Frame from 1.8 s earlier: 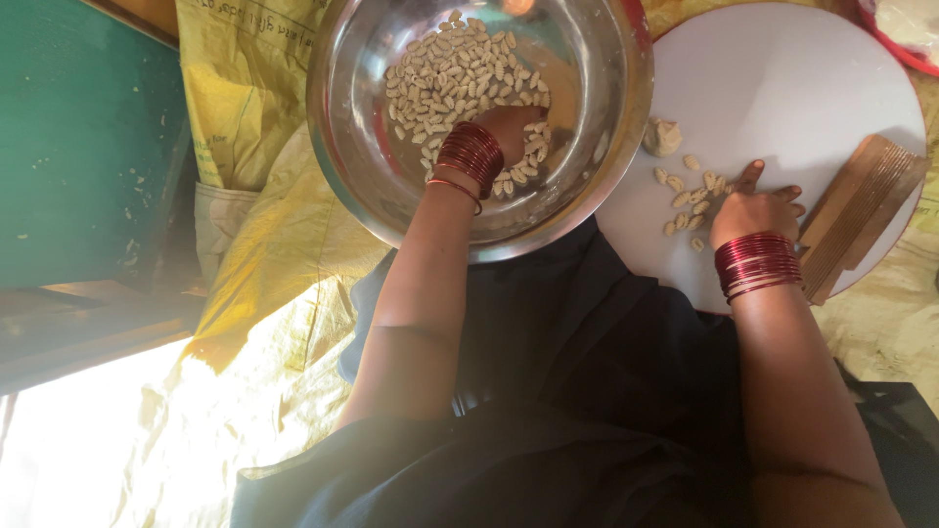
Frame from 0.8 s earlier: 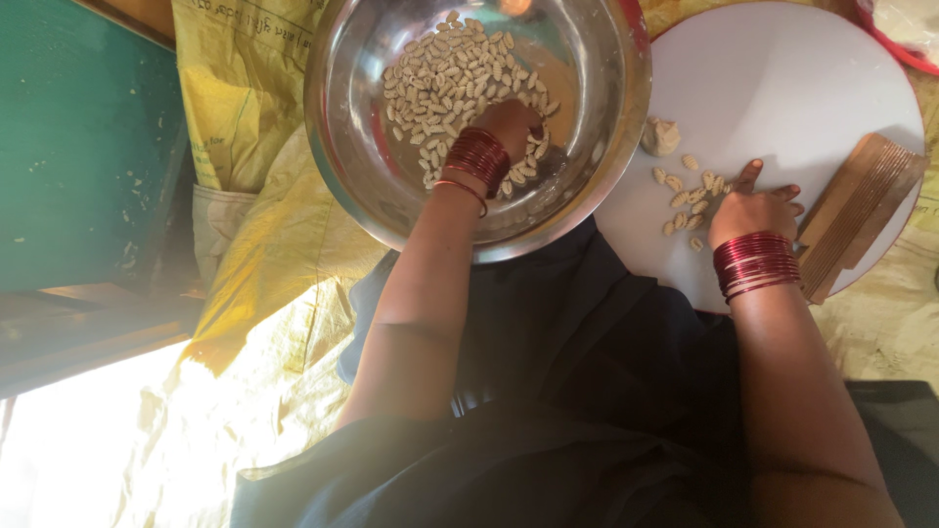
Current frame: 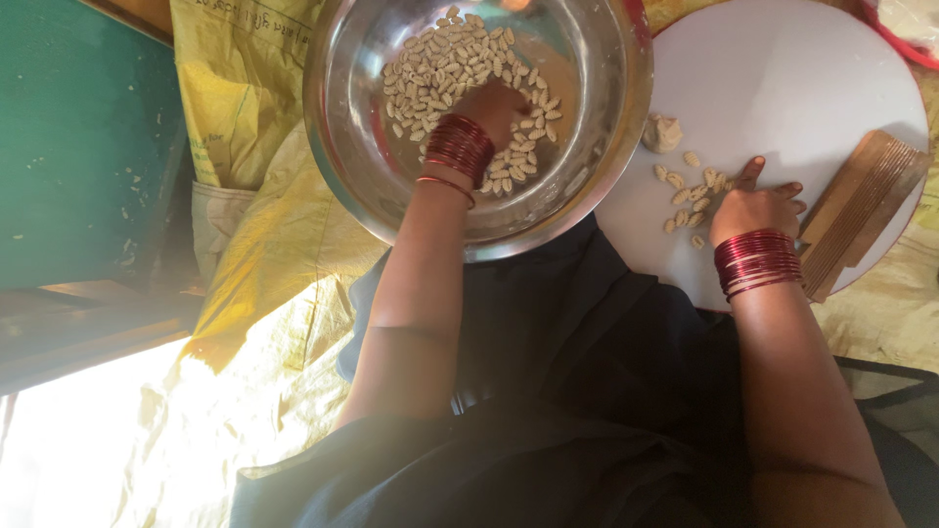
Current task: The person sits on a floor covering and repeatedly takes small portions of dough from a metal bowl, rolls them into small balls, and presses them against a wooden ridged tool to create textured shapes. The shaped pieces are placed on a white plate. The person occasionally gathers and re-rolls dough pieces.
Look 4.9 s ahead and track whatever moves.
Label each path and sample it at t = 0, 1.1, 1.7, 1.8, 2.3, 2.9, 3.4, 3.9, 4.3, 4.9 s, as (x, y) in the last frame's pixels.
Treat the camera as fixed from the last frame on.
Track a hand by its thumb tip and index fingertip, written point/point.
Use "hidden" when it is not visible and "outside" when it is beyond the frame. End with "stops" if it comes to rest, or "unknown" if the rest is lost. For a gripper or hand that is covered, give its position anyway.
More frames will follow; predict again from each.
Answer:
left hand: (501, 126)/(528, 118) (515, 159)/(517, 152) (526, 153)/(541, 135) (527, 153)/(542, 134) (519, 149)/(530, 140) (516, 167)/(527, 159) (506, 151)/(503, 148) (508, 150)/(505, 144) (515, 150)/(509, 144) (477, 133)/(476, 126)

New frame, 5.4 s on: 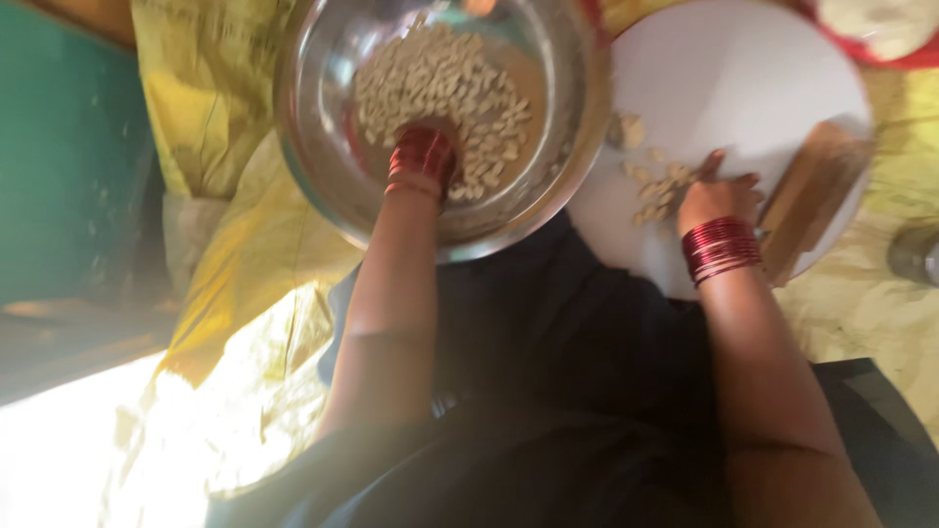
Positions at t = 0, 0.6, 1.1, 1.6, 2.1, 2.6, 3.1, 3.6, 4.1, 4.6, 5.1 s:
handful of shaped dough pieces: (659, 189) (659, 189) (670, 195) (667, 197) (663, 203) (646, 202) (634, 213) (602, 172) hidden hidden hidden
left hand: (457, 150)/(442, 136) (658, 296)/(645, 262) (668, 201)/(644, 182) (637, 177)/(636, 173) (638, 177)/(638, 180) (635, 178)/(642, 179) (624, 179)/(657, 192) (609, 148)/(627, 139) (477, 180)/(479, 176) (456, 201)/(469, 194) (445, 201)/(447, 197)
right hand: (704, 193)/(729, 149) (690, 182)/(697, 134) (690, 192)/(668, 171) (698, 189)/(673, 164) (711, 206)/(696, 175) (649, 223)/(654, 186) (686, 189)/(670, 169) (685, 223)/(693, 174) (687, 214)/(696, 173) (691, 211)/(703, 170) (688, 212)/(703, 170)

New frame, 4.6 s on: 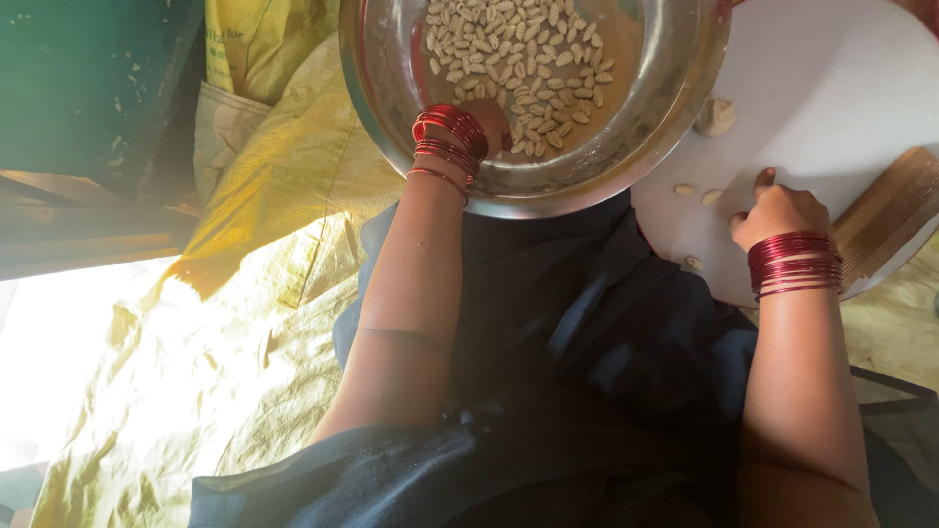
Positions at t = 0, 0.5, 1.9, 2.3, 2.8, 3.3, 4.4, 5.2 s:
left hand: (486, 147)/(501, 142) (474, 145)/(475, 140) (445, 104)/(439, 102) (449, 89)/(437, 95) (451, 98)/(443, 80) (434, 77)/(430, 80) (457, 78)/(447, 66) (472, 115)/(445, 93)
right hand: (742, 217)/(770, 172) (739, 216)/(769, 172) (742, 220)/(779, 173) (742, 223)/(785, 172) (740, 221)/(785, 171) (742, 220)/(788, 168) (747, 220)/(794, 166) (746, 220)/(795, 167)

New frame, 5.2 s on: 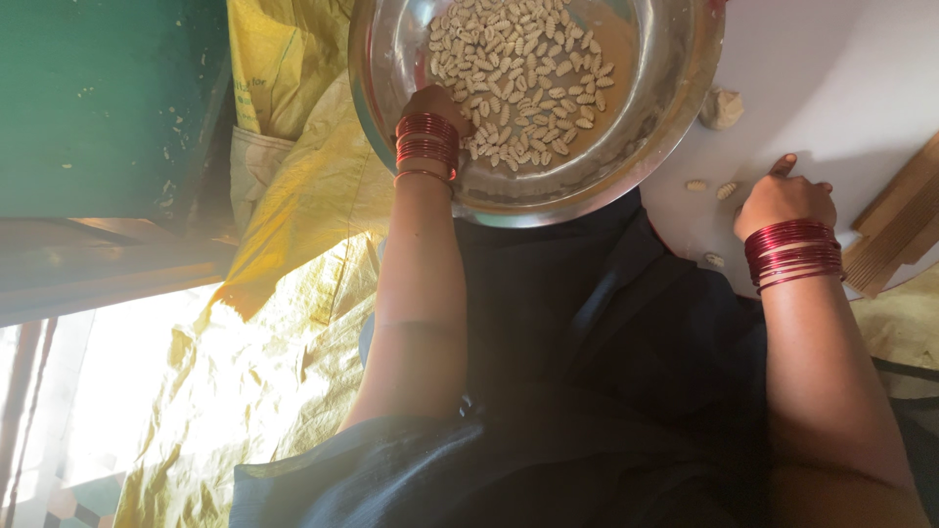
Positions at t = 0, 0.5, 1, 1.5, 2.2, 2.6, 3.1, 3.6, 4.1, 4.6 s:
left hand: (472, 132)/(446, 114) (469, 142)/(456, 130) (444, 105)/(431, 100) (444, 120)/(430, 106) (434, 106)/(429, 103) (445, 116)/(436, 106) (470, 115)/(465, 105) (500, 120)/(488, 112) (527, 149)/(516, 131) (561, 150)/(562, 143)

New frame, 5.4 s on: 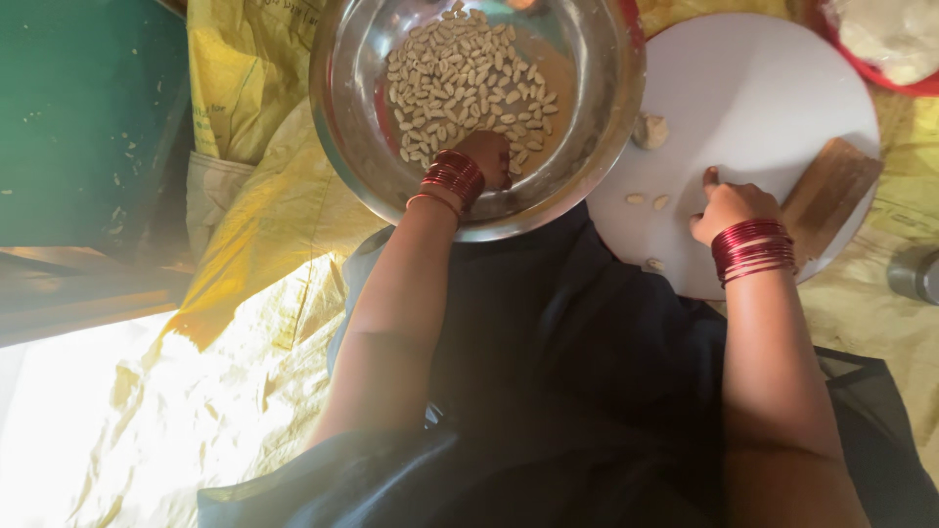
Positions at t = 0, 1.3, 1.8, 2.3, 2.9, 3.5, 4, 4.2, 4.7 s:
left hand: (505, 181)/(500, 167) (652, 222)/(669, 208) (652, 225)/(666, 212) (679, 176)/(688, 179) (532, 139)/(523, 129) (531, 135)/(522, 150) (523, 159)/(529, 163) (533, 135)/(541, 134) (548, 135)/(563, 122)
right hand: (701, 217)/(713, 168) (726, 234)/(710, 187) (693, 232)/(693, 220) (708, 188)/(710, 172) (674, 235)/(699, 181) (686, 243)/(699, 176) (692, 242)/(700, 175) (699, 242)/(702, 175) (701, 239)/(702, 173)

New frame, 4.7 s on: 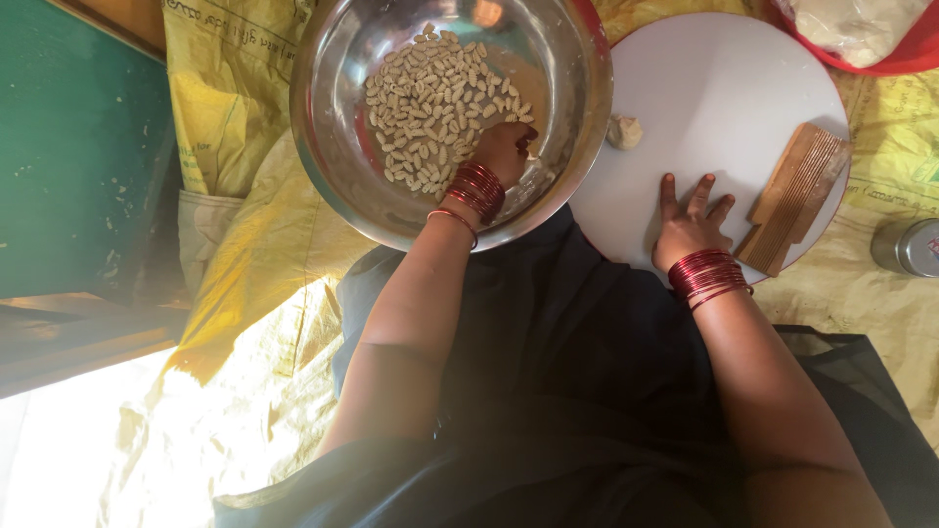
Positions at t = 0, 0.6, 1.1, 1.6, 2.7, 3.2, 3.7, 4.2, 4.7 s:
small lump of dough: (624, 132) (624, 132) (624, 132) hidden hidden hidden hidden hidden (650, 172)
left hand: (520, 147)/(533, 134) (499, 85)/(527, 96) (584, 147)/(589, 137) (642, 265)/(635, 246) (618, 261)/(635, 205) (618, 237)/(621, 200) (609, 251)/(618, 201) (605, 246)/(612, 214) (609, 223)/(611, 200)
right hand: (673, 237)/(669, 174) (671, 237)/(670, 173) (667, 207)/(666, 148) (653, 160)/(654, 134) (692, 60)/(710, 23) (658, 115)/(681, 78) (666, 114)/(686, 83) (675, 97)/(709, 60) (653, 171)/(650, 147)

